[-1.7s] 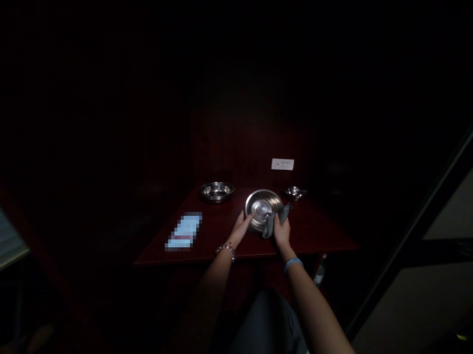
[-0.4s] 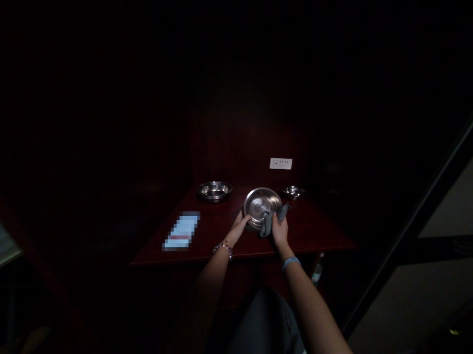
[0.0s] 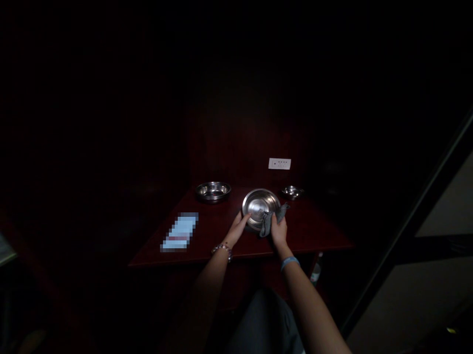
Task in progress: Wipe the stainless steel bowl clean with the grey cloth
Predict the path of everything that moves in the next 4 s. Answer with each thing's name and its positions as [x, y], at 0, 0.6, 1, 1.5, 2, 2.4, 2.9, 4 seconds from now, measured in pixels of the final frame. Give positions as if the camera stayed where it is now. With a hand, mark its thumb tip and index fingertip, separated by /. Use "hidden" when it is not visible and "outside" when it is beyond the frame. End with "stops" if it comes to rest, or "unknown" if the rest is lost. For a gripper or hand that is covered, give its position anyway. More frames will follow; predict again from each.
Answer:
left hand: [252, 213]/[252, 207] [262, 223]/[248, 206] [258, 222]/[251, 207] [247, 216]/[249, 211] [253, 213]/[248, 203] [258, 223]/[257, 215] [244, 212]/[247, 212] [247, 215]/[249, 209]

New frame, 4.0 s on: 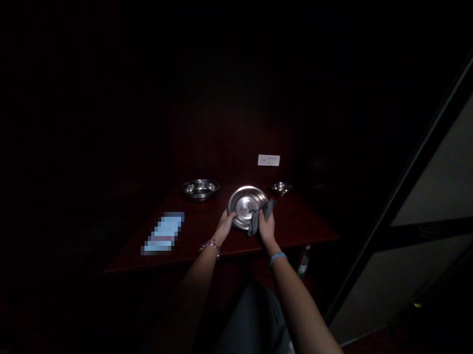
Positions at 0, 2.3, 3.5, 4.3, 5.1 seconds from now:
stainless steel bowl: [248, 207] [245, 209] [252, 215] [253, 219] [255, 216]
grey cloth: [259, 217] [270, 210] [249, 210] [256, 207] [251, 223]
left hand: [236, 213]/[238, 207] [232, 206]/[236, 204] [237, 208]/[242, 209] [242, 210]/[247, 212] [242, 210]/[246, 212]
right hand: [261, 211]/[263, 206] [277, 209]/[274, 204] [245, 228]/[237, 218] [260, 225]/[252, 215] [250, 237]/[247, 232]

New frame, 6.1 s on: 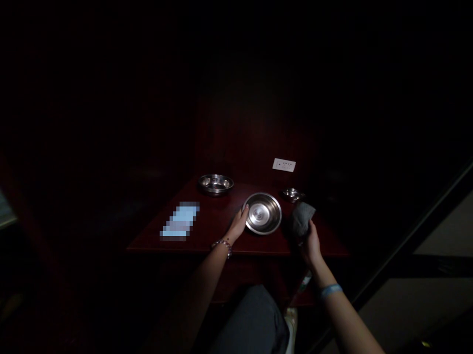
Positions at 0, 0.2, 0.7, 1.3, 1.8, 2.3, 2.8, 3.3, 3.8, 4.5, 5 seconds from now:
grey cloth: [302, 220] [284, 223] [275, 220] [273, 219] [274, 219] [271, 220] stops
left hand: [248, 206]/[252, 205] [248, 206]/[252, 205] [248, 206]/[252, 205] [249, 205]/[254, 204] [265, 226]/[259, 210] [253, 217]/[253, 203] [256, 212]/[254, 202] [260, 221]/[248, 204] [246, 214]/[250, 205] [258, 220]/[256, 208] [251, 218]/[253, 211]
right hand: [308, 221]/[296, 217] [293, 218]/[277, 214] [278, 215]/[283, 211] [277, 213]/[274, 216] [280, 215]/[277, 217] [276, 215]/[274, 216] [278, 215]/[276, 216] [277, 215]/[276, 216] [273, 215]/[272, 215] stops

